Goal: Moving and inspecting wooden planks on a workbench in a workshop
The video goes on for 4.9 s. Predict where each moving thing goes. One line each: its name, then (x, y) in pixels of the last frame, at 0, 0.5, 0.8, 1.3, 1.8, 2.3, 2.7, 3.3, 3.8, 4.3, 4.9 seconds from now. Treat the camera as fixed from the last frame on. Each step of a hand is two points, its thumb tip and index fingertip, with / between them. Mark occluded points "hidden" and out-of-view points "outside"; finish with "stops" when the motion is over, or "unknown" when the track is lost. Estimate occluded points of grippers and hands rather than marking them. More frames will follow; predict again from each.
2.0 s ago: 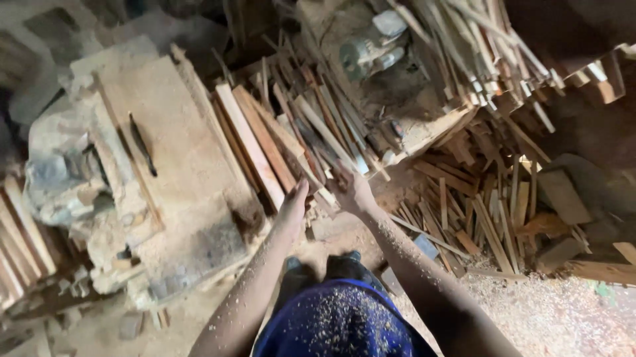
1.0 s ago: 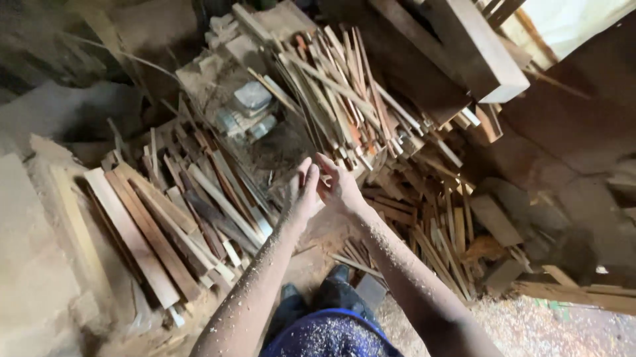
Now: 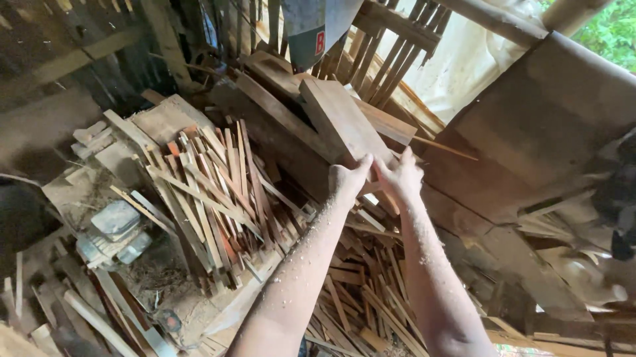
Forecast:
thick brown wooden plank: (348, 129) (280, 201) outside outside outside outside outside outside outside outside outside
left hand: (371, 159)/(347, 169) (284, 266)/(277, 254) outside outside outside outside outside outside outside outside outside
right hand: (368, 159)/(383, 157) (292, 215)/(293, 210) outside/(98, 351) outside outside outside outside outside outside outside outside

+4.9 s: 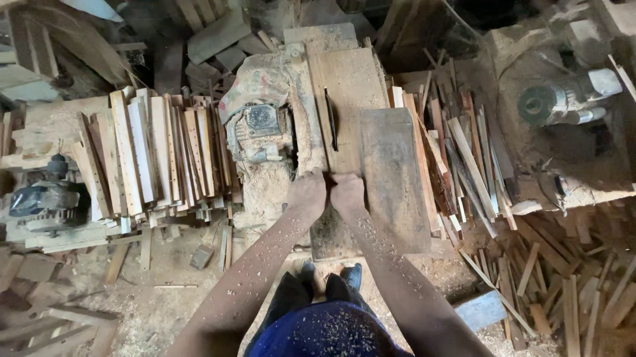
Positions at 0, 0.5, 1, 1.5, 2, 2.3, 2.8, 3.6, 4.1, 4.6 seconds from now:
left hand: (315, 181)/(317, 186) (309, 193)/(314, 180) (310, 200)/(313, 190) (316, 205)/(307, 192) (317, 185)/(315, 181) (316, 184)/(317, 184) (320, 186)/(323, 184) (311, 150)/(303, 151) (306, 83)/(295, 80) (305, 53)/(297, 52)
right hand: (333, 180)/(334, 182) (324, 183)/(323, 176) (326, 183)/(323, 175) (329, 182)/(327, 176) (339, 173)/(347, 171) (334, 176)/(344, 172) (335, 180)/(338, 178) (325, 182)/(323, 179) (305, 157)/(311, 150) (303, 149)/(312, 145)

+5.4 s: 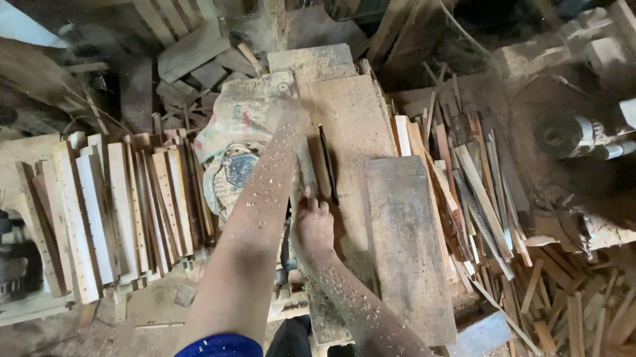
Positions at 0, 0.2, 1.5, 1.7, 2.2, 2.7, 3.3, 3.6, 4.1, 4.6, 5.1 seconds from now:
thick brown wooden plank: (407, 248) (407, 248) (407, 248) (407, 248) (407, 248) (407, 248) (406, 262) (382, 313) (370, 283) (363, 256) (358, 224)
left hand: (294, 107)/(290, 113) (294, 113)/(286, 114) (294, 86)/(277, 81) (294, 92)/(287, 86) (294, 96)/(282, 85) (296, 213)/(292, 205) outside outside outside outside/(353, 343) (355, 339)/(349, 305)
right hand: (299, 219)/(302, 209) (301, 219)/(306, 199) (291, 220)/(304, 211) (295, 221)/(305, 210) (299, 226)/(307, 207) (324, 269)/(321, 259) (380, 347)/(452, 284) outside/(428, 345) outside/(418, 307) (338, 322)/(407, 264) (360, 258)/(390, 220)

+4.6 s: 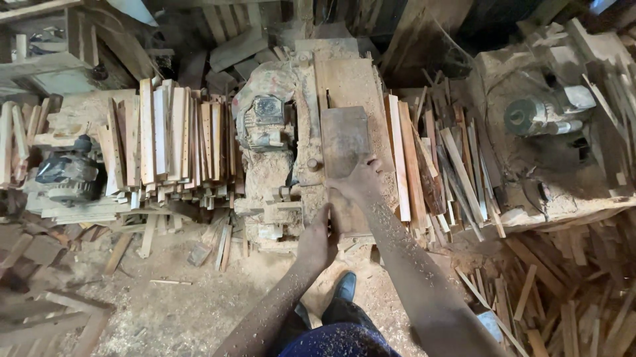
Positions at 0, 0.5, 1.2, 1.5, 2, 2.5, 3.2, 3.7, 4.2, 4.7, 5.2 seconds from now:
thick brown wooden plank: (348, 169) (348, 153) (346, 128) (344, 117) (343, 103) (340, 87) (340, 68) (337, 55) (344, 126) (356, 208) (365, 204)
left hand: (334, 235)/(329, 207) (333, 213)/(331, 190) (331, 188)/(330, 163) (327, 175)/(328, 149) (322, 161)/(325, 130) (321, 139)/(323, 110) (325, 114)/(320, 88) (326, 103)/(320, 86) (337, 179)/(330, 173) (355, 245)/(346, 265) (324, 192)/(338, 237)
right hand: (320, 186)/(375, 155) (343, 158)/(369, 139) (340, 140)/(359, 140) (344, 148)/(357, 145) (341, 130)/(355, 130) (338, 111)/(351, 112) (336, 86)/(350, 90) (336, 76)/(348, 82) (341, 152)/(352, 149) (382, 239)/(383, 251) (401, 224)/(383, 171)

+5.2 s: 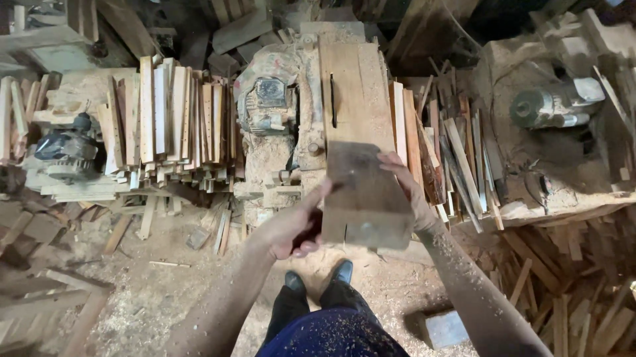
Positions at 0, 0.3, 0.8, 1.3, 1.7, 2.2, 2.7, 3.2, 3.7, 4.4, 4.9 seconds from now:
thick brown wooden plank: (366, 193) (365, 178) (356, 192) (354, 170) (352, 153) (348, 124) (348, 100) (347, 85) (345, 70) (343, 49) (352, 122)
left hand: (325, 176)/(338, 223) (350, 219)/(335, 214) (342, 223)/(334, 228) (350, 237)/(333, 205) (334, 221)/(337, 186) (337, 189)/(334, 158) (332, 158)/(332, 130) (332, 139)/(331, 111) (330, 120)/(328, 94) (327, 88)/(327, 71) (348, 179)/(333, 172)
right hand: (401, 213)/(385, 160) (378, 166)/(388, 167) (363, 186)/(365, 187) (358, 166)/(362, 165) (360, 147)/(364, 146) (354, 137)/(364, 133) (350, 134)/(367, 126) (353, 119)/(364, 112) (352, 102)/(363, 97) (344, 75)/(357, 71) (356, 172)/(375, 158)

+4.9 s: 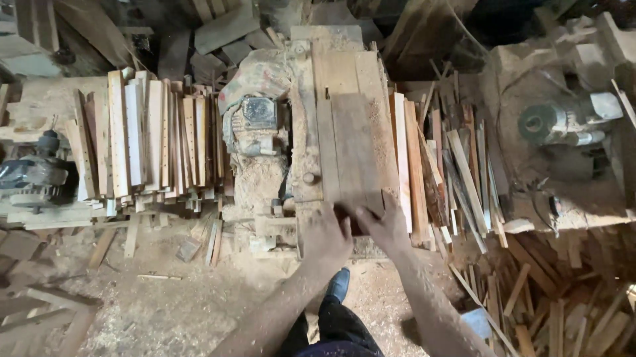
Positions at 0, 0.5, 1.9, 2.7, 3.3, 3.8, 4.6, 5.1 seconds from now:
thick brown wooden plank: (352, 154) (373, 228) (462, 271) (352, 239) (347, 209) (344, 182) (337, 138) (337, 124)
narrow sawn wooden strip: (327, 157) (336, 222) (435, 169) (420, 160) stops
left hand: (349, 221)/(332, 211) (374, 306)/(351, 284) (478, 260)/(454, 220) (347, 310)/(343, 291) (342, 290)/(337, 276) (335, 263)/(328, 225) (334, 207)/(327, 178) (325, 188)/(325, 160)
right hand: (358, 211)/(378, 192) (361, 268)/(373, 257) (490, 216)/(458, 219) (358, 251)/(361, 249) (355, 213)/(360, 202) (352, 185)/(357, 177) (344, 147)/(348, 145) (345, 164)/(344, 164)

